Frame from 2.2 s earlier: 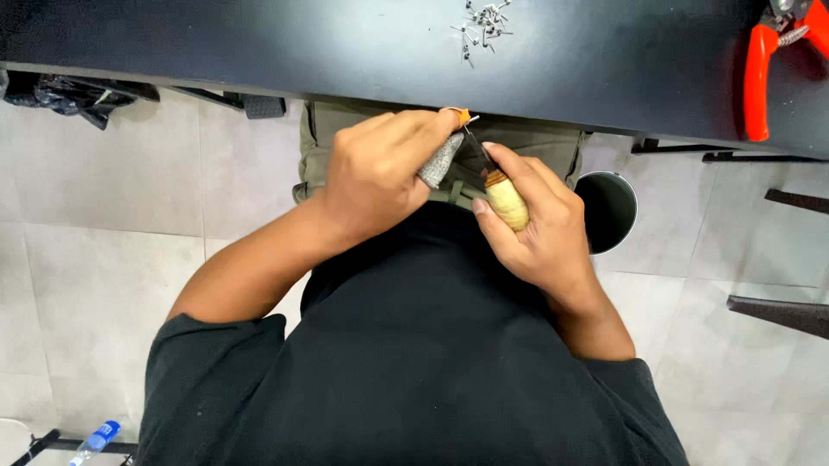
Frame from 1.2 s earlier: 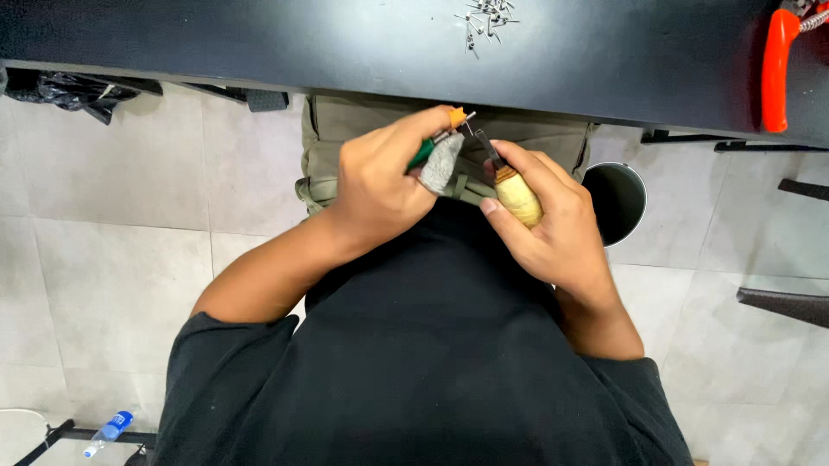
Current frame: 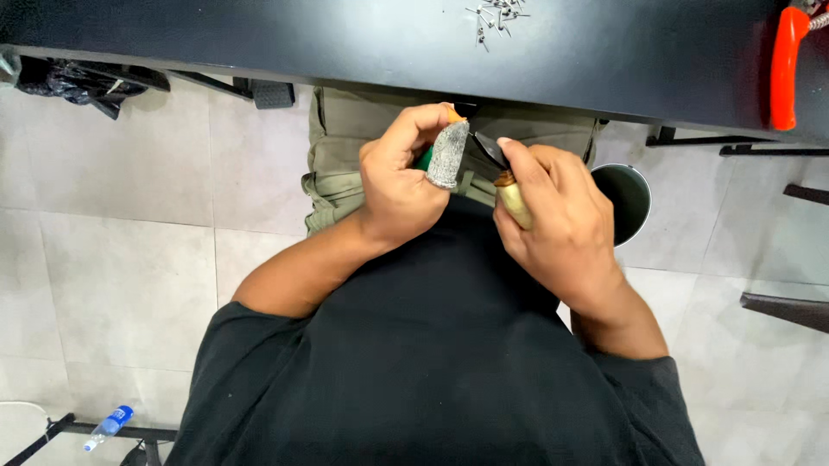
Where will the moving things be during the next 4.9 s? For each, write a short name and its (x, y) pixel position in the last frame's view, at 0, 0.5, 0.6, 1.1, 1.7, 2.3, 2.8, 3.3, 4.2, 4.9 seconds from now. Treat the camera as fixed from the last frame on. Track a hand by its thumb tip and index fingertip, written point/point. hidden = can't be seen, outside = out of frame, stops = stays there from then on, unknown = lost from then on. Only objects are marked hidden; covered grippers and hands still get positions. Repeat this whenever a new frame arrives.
blade tool with yellow-wrapped handle: (508, 185) (540, 228) (535, 231) (537, 236) (510, 232) outside outside (642, 98) (521, 182) (514, 184)
small green-handled pliers: (426, 158) (437, 226) (440, 243) (440, 243) (440, 240) outside (384, 116) (404, 122) (437, 132) hidden
small metal pin: (465, 184) (460, 247) (454, 252) (452, 252) (449, 247) hidden hidden hidden hidden hidden
left hand: (460, 136)/(462, 121) (446, 247)/(439, 240) (440, 250)/(431, 250) (441, 247)/(429, 253) (442, 243)/(419, 246) outside (431, 100)/(424, 55) (492, 146)/(518, 133) (478, 131)/(491, 103) (448, 116)/(482, 100)
right hand: (510, 182)/(502, 144) (519, 230)/(511, 217) (517, 226)/(502, 221) (514, 231)/(504, 224) (521, 228)/(518, 206) (565, 3)/outside outside (567, 112)/(608, 68) (487, 185)/(512, 130) (489, 187)/(503, 136)

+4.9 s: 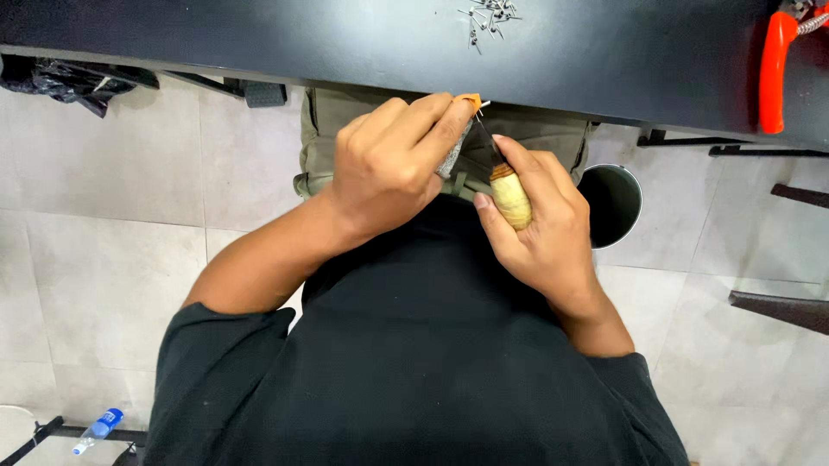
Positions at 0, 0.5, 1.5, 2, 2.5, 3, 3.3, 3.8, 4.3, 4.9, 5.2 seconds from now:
blade tool with yellow-wrapped handle: (505, 186) (496, 188) (505, 186) (497, 193) (507, 183) (524, 226) (523, 227) (613, 51) (524, 19) outside outside
small green-handled pliers: hidden hidden hidden (432, 171) (403, 172) (425, 244) (425, 243) (287, 9) outside (310, 88) (330, 106)
small metal pin: (482, 106) (470, 117) (470, 120) (460, 158) (449, 201) (436, 246) (435, 243) hidden hidden hidden hidden
left hand: (438, 118)/(472, 103) (452, 137)/(471, 114) (427, 133)/(464, 124) (451, 135)/(457, 131) (434, 164)/(434, 154) (421, 241)/(414, 254) (411, 248)/(412, 242) outside/(282, 3) outside (344, 71)/(335, 13) (374, 81)/(362, 44)
right hand: (480, 189)/(494, 139) (471, 191)/(483, 142) (476, 195)/(487, 140) (479, 196)/(481, 148) (511, 180)/(497, 151) (511, 203)/(483, 215) (502, 219)/(485, 217) (545, 76)/(606, 1) (545, 44)/(507, 9) outside (494, 4)/outside

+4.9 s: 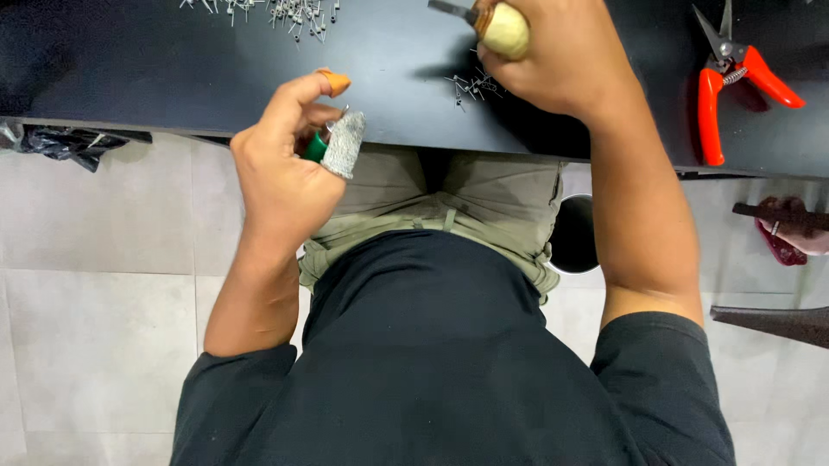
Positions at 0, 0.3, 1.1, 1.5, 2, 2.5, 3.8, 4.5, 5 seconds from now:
blade tool with yellow-wrapped handle: (494, 26) (458, 53) (464, 92) (572, 146) (537, 188) (491, 221) (490, 221) (488, 221) (497, 219)
small green-handled pliers: (316, 146) (334, 160) (366, 175) (382, 178) (400, 181) (417, 184) hidden (414, 189) (424, 198)
small metal pin: hidden hidden hidden hidden (486, 175) (461, 160) stops
left hand: (345, 130)/(339, 86) (372, 138)/(361, 109) (401, 164)/(395, 130) (435, 188)/(479, 175) (467, 178)/(486, 166) (456, 178)/(465, 153) (440, 178)/(462, 158) (446, 178)/(460, 155) (438, 175)/(461, 170)
right hand: (492, 51)/(482, 32) (469, 70)/(450, 51) (475, 102)/(463, 87) (513, 155)/(539, 125) (491, 190)/(525, 150) (464, 225)/(475, 178) (471, 226)/(480, 184) (469, 230)/(474, 185) (475, 228)/(480, 179)

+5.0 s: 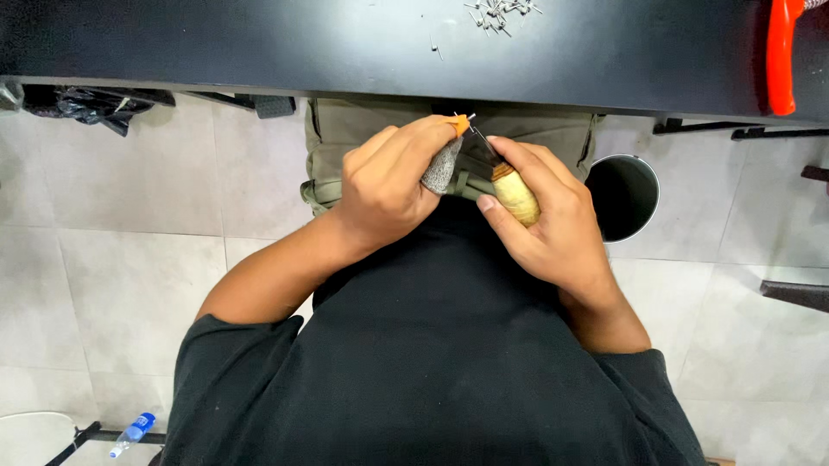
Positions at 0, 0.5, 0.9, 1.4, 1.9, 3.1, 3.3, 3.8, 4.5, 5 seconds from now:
blade tool with yellow-wrapped handle: (509, 185) (503, 189) (495, 188) (522, 228) (519, 237) (444, 29) (635, 20) (584, 160) (500, 184) (502, 188)
small green-handled pliers: (426, 162) (437, 172) (433, 199) (427, 244) (429, 245) outside (380, 126) (467, 182) (418, 146) (414, 143)
small metal pin: (470, 119) (461, 164) (453, 203) (442, 255) (441, 256) hidden hidden hidden hidden hidden
left hand: (439, 134)/(465, 129) (452, 128)/(458, 129) (446, 143)/(446, 124) (426, 257)/(418, 253) (426, 257)/(420, 252) outside (409, 108)/(416, 73) (485, 177)/(514, 153) (463, 138)/(471, 115) (430, 124)/(458, 109)
right hand: (485, 196)/(491, 139) (481, 196)/(485, 147) (490, 185)/(485, 143) (508, 225)/(489, 223) (499, 237)/(482, 231) (454, 44)/(442, 12) (541, 42)/outside (510, 163)/(554, 128) (473, 188)/(487, 135) (479, 188)/(488, 137)

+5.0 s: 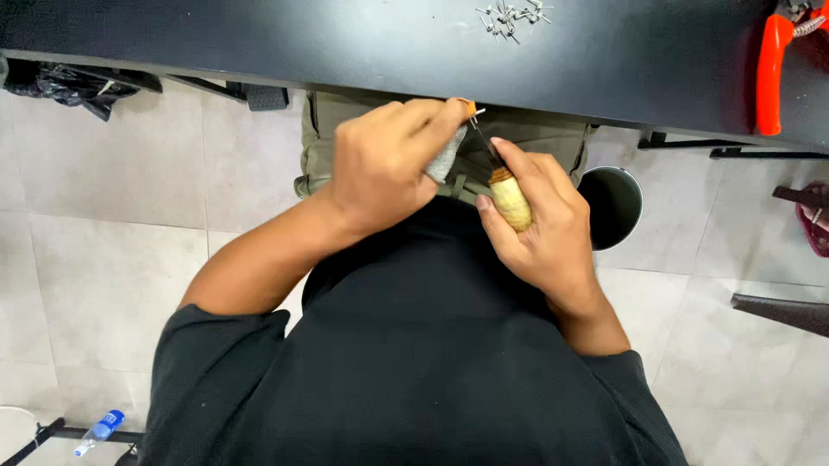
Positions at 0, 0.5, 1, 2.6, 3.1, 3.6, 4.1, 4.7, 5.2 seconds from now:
blade tool with yellow-wrapped handle: (505, 190) (497, 190) (496, 195) hidden (603, 134) (511, 176) (504, 182) stops
small green-handled pliers: (421, 141) (417, 137) (413, 134) (273, 15) (356, 80) (423, 133) (425, 136) hidden hidden
left hand: (438, 123)/(467, 110) (454, 136)/(475, 118) (450, 131)/(465, 102) (315, 0)/outside (476, 140)/(520, 132) (466, 129)/(477, 100) (466, 129)/(477, 108) (441, 120)/(469, 102) (457, 129)/(478, 105)

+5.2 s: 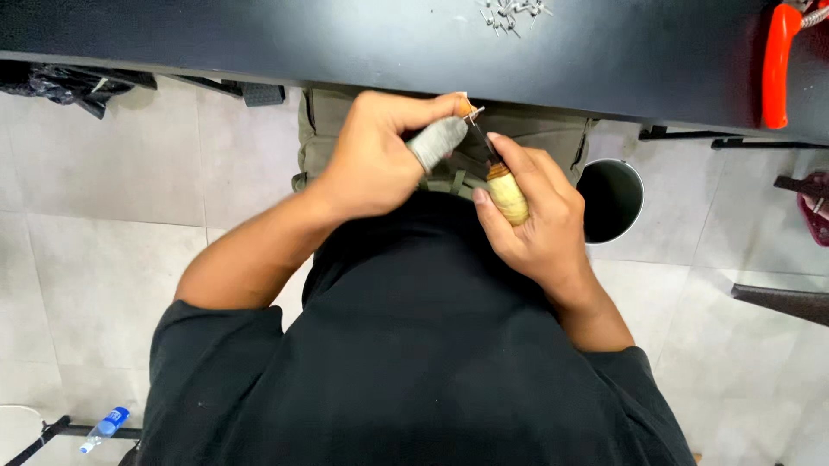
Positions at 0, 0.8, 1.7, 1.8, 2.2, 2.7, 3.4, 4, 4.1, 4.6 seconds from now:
blade tool with yellow-wrapped handle: (503, 185) (502, 191) (506, 191) (509, 188) (505, 191) (496, 196) (539, 216) (526, 238) (529, 236) (513, 243)
small green-handled pliers: hidden (415, 148) (417, 152) (422, 152) hidden hidden hidden (426, 248) stops
small metal pin: (474, 114) (474, 123) (465, 119) (467, 117) (471, 126) (460, 163) (443, 223) (442, 252) stops
left hand: (457, 132)/(478, 108) (449, 139)/(474, 118) (452, 137)/(465, 112) (449, 134)/(461, 116) (429, 141)/(464, 130) (445, 147)/(453, 135) (428, 221)/(429, 222) (427, 254)/(427, 258) (430, 257)/(425, 245) (433, 254)/(430, 231)
right hand: (478, 189)/(491, 138) (481, 195)/(492, 146) (482, 200)/(491, 146) (483, 199)/(493, 143) (480, 201)/(488, 147) (476, 203)/(478, 155) (518, 213)/(514, 201) (503, 235)/(489, 229) (506, 235)/(493, 227) (493, 236)/(481, 228)

